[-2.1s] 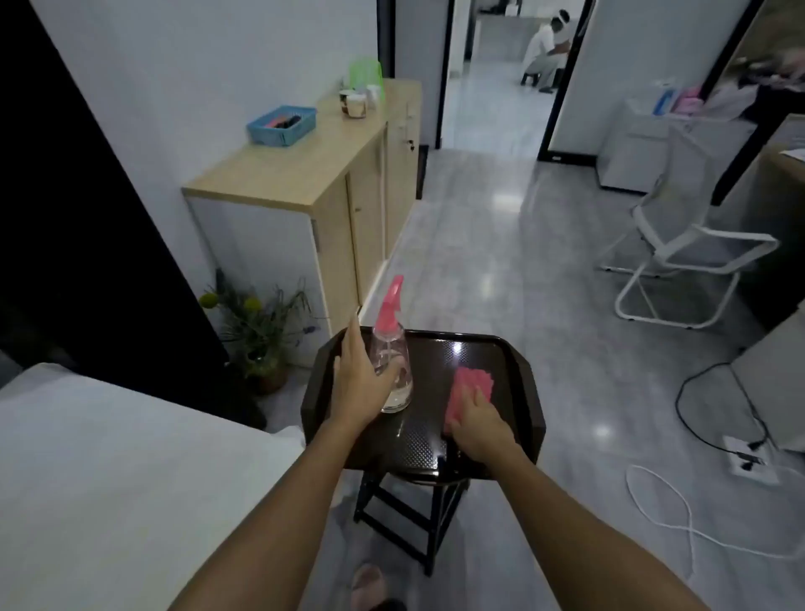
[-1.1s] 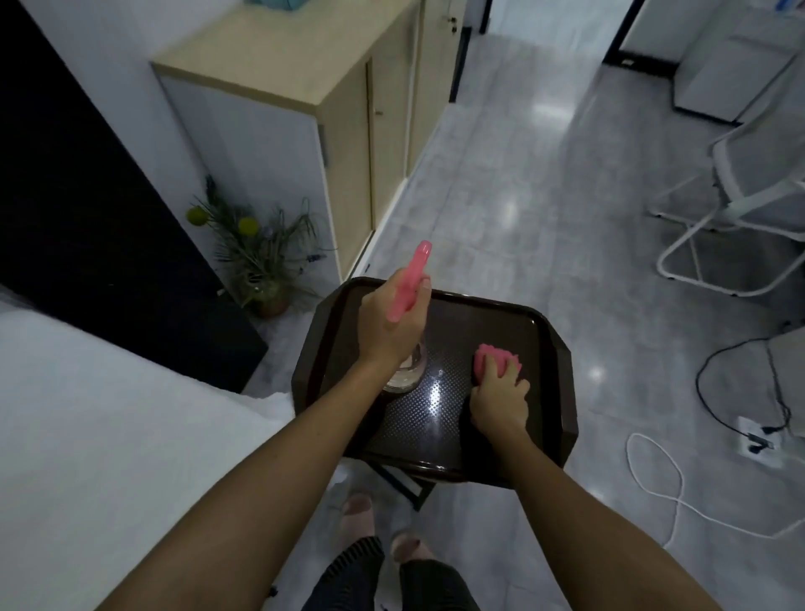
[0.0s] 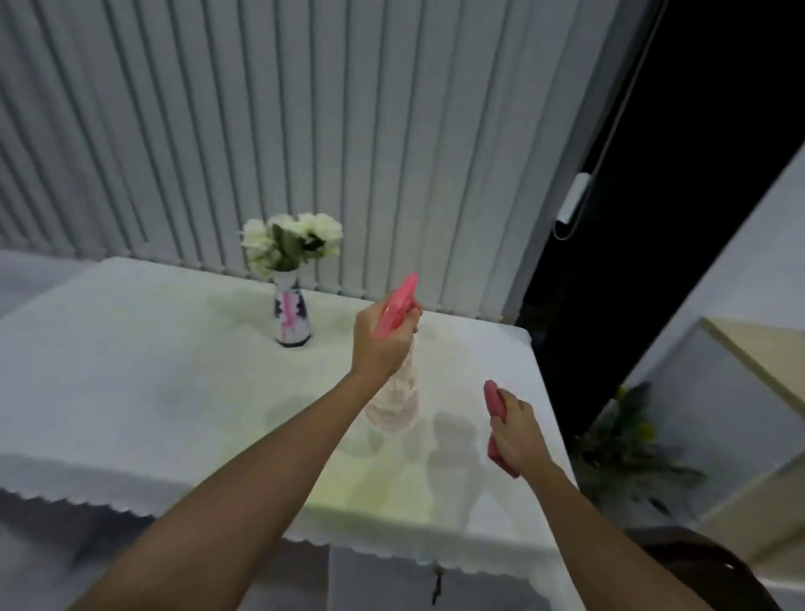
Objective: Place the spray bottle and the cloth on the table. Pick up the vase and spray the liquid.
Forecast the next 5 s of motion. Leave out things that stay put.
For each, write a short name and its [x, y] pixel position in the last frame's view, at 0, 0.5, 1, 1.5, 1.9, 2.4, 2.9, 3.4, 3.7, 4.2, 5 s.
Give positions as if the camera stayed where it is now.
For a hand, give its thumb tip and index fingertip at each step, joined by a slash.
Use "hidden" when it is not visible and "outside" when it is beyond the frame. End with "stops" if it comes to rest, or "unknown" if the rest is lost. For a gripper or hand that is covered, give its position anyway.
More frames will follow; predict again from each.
clear spray bottle with pink trigger: [394, 368] [185, 341] [189, 325] [195, 316] [200, 309] [203, 314] [193, 314] [184, 299] [184, 301] [175, 304] [185, 284]
pink cloth: [498, 428] [300, 371] [319, 356] [319, 364] stops
blue and white vase with white flowers: [291, 306] [291, 306] [291, 306] [291, 306] [291, 306] [286, 307] [291, 260] [289, 244] [293, 242] [305, 232] [290, 241]
left hand: [414, 309]/[424, 297] [206, 288]/[210, 287] [210, 277]/[214, 271] [209, 288]/[211, 256] [214, 286]/[215, 256] [219, 272]/[220, 273] [226, 256]/[232, 267] [227, 239]/[242, 245] [231, 242]/[242, 244] [219, 245]/[224, 263] [225, 219]/[237, 218]
right hand: [496, 418]/[494, 393] [312, 380]/[326, 356] [333, 370]/[346, 347] [327, 361]/[350, 359] [286, 282]/[304, 272] [272, 270]/[294, 274] [291, 212]/[304, 222] [296, 193]/[309, 201] [294, 187]/[312, 198] [314, 180]/[321, 186] [281, 183]/[280, 197]

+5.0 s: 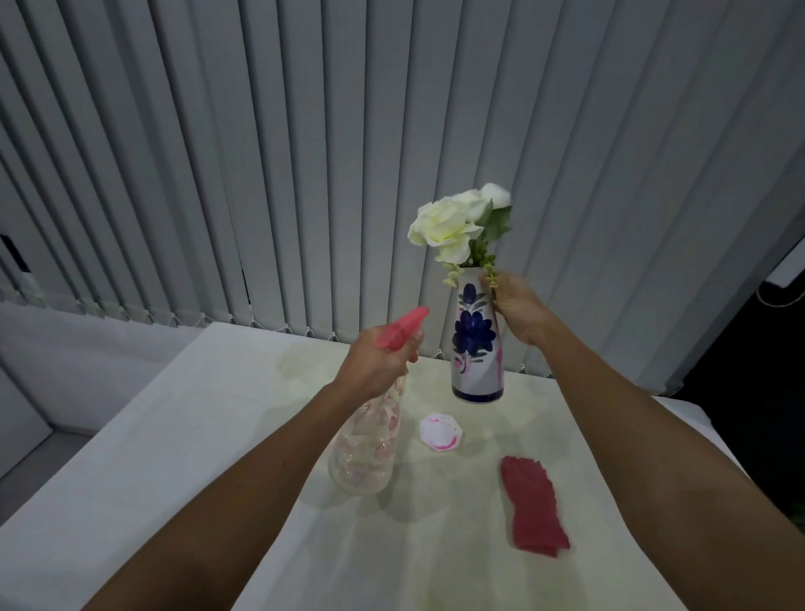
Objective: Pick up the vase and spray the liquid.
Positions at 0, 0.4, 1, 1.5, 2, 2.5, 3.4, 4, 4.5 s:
clear spray bottle with pink trigger: [375, 413] [373, 424] [380, 439] [379, 451] [371, 444] [372, 416] [336, 428] [301, 421] [302, 423]
blue and white vase with white flowers: [475, 336] [455, 327] [461, 331] [463, 329] [462, 342] [463, 346] [461, 352] [447, 400] [440, 405]
left hand: [424, 328]/[421, 316] [423, 339]/[417, 341] [432, 351]/[427, 358] [441, 367]/[435, 375] [425, 357]/[416, 369] [423, 329]/[415, 335] [379, 345]/[384, 329] [322, 355]/[326, 359] [315, 359]/[318, 355]
right hand: [474, 270]/[465, 283] [464, 267]/[467, 272] [449, 262]/[468, 268] [465, 257]/[493, 265] [465, 279]/[483, 283] [468, 285]/[470, 292] [464, 294]/[470, 299] [442, 362]/[457, 348] [438, 382]/[450, 360]

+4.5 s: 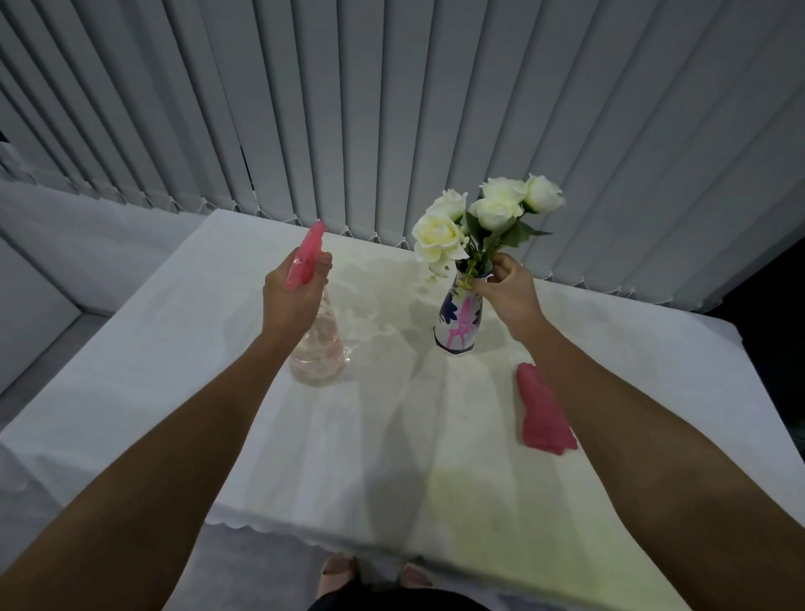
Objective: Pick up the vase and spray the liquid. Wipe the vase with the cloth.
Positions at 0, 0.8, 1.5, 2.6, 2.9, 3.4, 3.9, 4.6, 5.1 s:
pink cloth: [543, 409] [543, 409] [556, 389] [532, 266] [535, 204] [538, 212] [541, 289] [539, 269] [530, 295]
blue and white vase with white flowers: [462, 310] [465, 310] [469, 304] [460, 239] [479, 248] [482, 250] [465, 227] [468, 215] [492, 213]
left hand: [325, 252]/[329, 248] [432, 335]/[424, 307] [485, 309]/[453, 304] [471, 242]/[468, 229] [488, 251]/[482, 232] [490, 251]/[487, 233] [475, 225]/[469, 210] [477, 212]/[467, 198] [491, 210]/[492, 193]
right hand: [462, 285]/[476, 261] [522, 362]/[542, 346] [532, 407]/[547, 374] [501, 283]/[504, 243] [510, 219]/[510, 175] [512, 231]/[516, 185] [510, 302]/[515, 260] [515, 263]/[518, 233] [514, 248]/[506, 232]

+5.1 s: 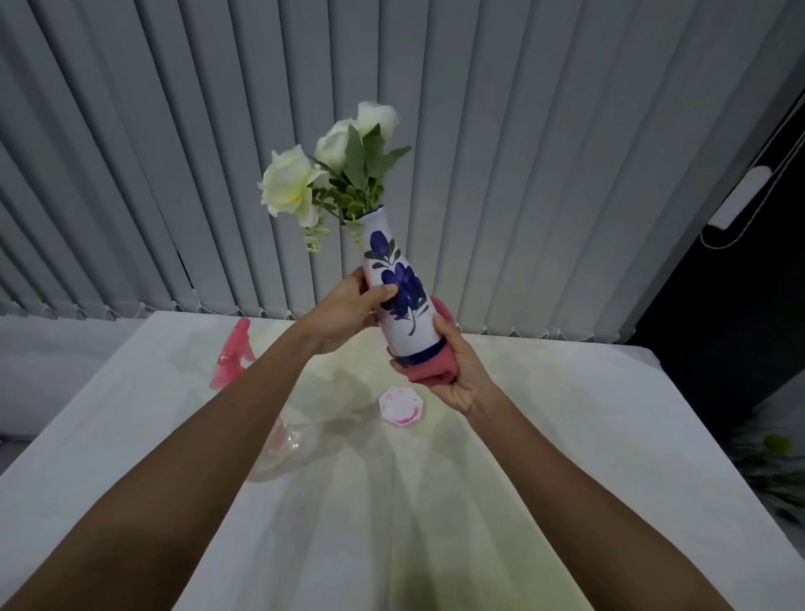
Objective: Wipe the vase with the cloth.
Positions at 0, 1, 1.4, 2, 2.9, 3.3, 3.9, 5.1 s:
pink cloth: [434, 357] [427, 330] [428, 310] [438, 324] [425, 262] [440, 257] [457, 229] [450, 336]
blue and white vase with white flowers: [399, 289] [385, 296] [385, 305] [403, 287] [408, 311] [410, 298] [420, 297] [416, 275]
left hand: [398, 286]/[399, 271] [387, 251]/[377, 249] [382, 259]/[378, 257] [417, 301]/[405, 274] [419, 324]/[411, 294] [418, 315]/[412, 283] [425, 316]/[421, 287] [422, 301]/[409, 267]
right hand: [426, 315]/[421, 301] [432, 296]/[416, 278] [417, 319]/[414, 284] [392, 355]/[429, 284] [428, 284]/[405, 261] [436, 280]/[422, 245] [446, 242]/[445, 204] [406, 350]/[444, 286]

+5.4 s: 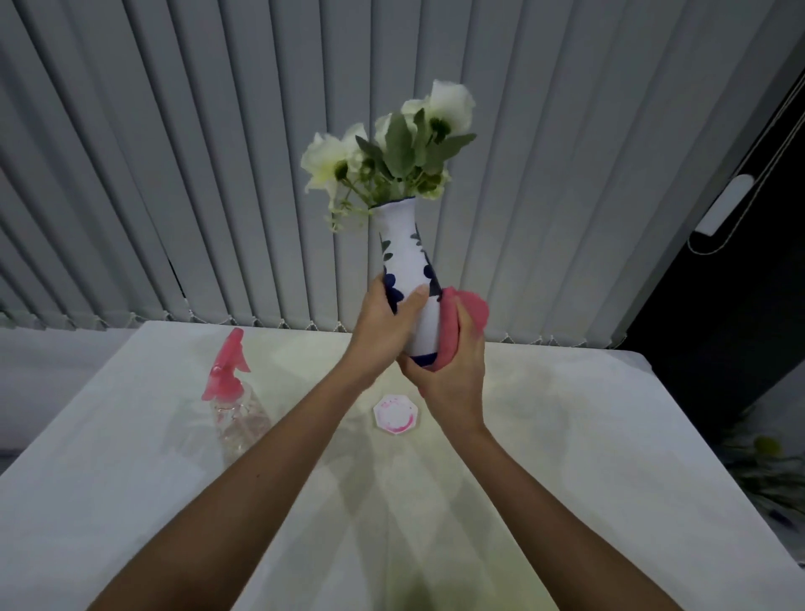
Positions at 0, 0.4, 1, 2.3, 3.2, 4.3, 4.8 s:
pink cloth: [458, 324] [444, 325] [440, 328] [439, 377] [439, 331] [439, 244] [438, 332]
blue and white vase with white flowers: [410, 282] [390, 287] [397, 293] [415, 282] [399, 270] [404, 295] [390, 294]
left hand: [422, 284]/[407, 274] [403, 276]/[390, 268] [399, 283]/[398, 268] [419, 271]/[419, 261] [402, 255]/[398, 243] [406, 272]/[409, 247] [392, 270]/[398, 257]
right hand: [394, 351]/[453, 293] [437, 312]/[430, 280] [438, 303]/[424, 277] [403, 357]/[431, 308] [437, 284]/[419, 269] [425, 258]/[421, 221] [422, 343]/[416, 306]

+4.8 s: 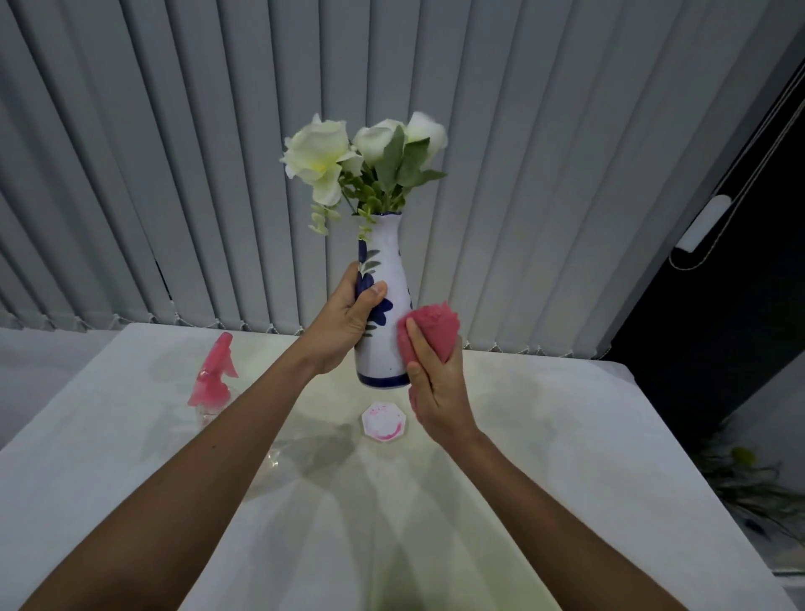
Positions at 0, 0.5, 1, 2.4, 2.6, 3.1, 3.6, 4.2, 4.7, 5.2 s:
pink cloth: [429, 340] [432, 306] [425, 378] [436, 278] [418, 295] [422, 307] [436, 301] [431, 369] [431, 324] [417, 295]
blue and white vase with white flowers: [382, 302] [391, 314] [398, 291] [392, 292] [383, 299] [381, 302] [393, 306] [406, 279] [382, 269] [380, 284]
left hand: [385, 279]/[391, 265] [390, 292]/[397, 277] [396, 270]/[389, 268] [383, 257]/[399, 260] [374, 259]/[393, 261] [372, 265]/[393, 264] [389, 273]/[403, 266] [391, 246]/[382, 242] [382, 230]/[380, 225] [376, 241]/[391, 248]
right hand: [413, 351]/[408, 314] [422, 299]/[416, 268] [386, 368]/[424, 317] [426, 279]/[422, 250] [409, 314]/[403, 283] [413, 325]/[413, 292] [426, 298]/[427, 268] [384, 358]/[437, 311] [414, 335]/[420, 293] [404, 316]/[407, 294]

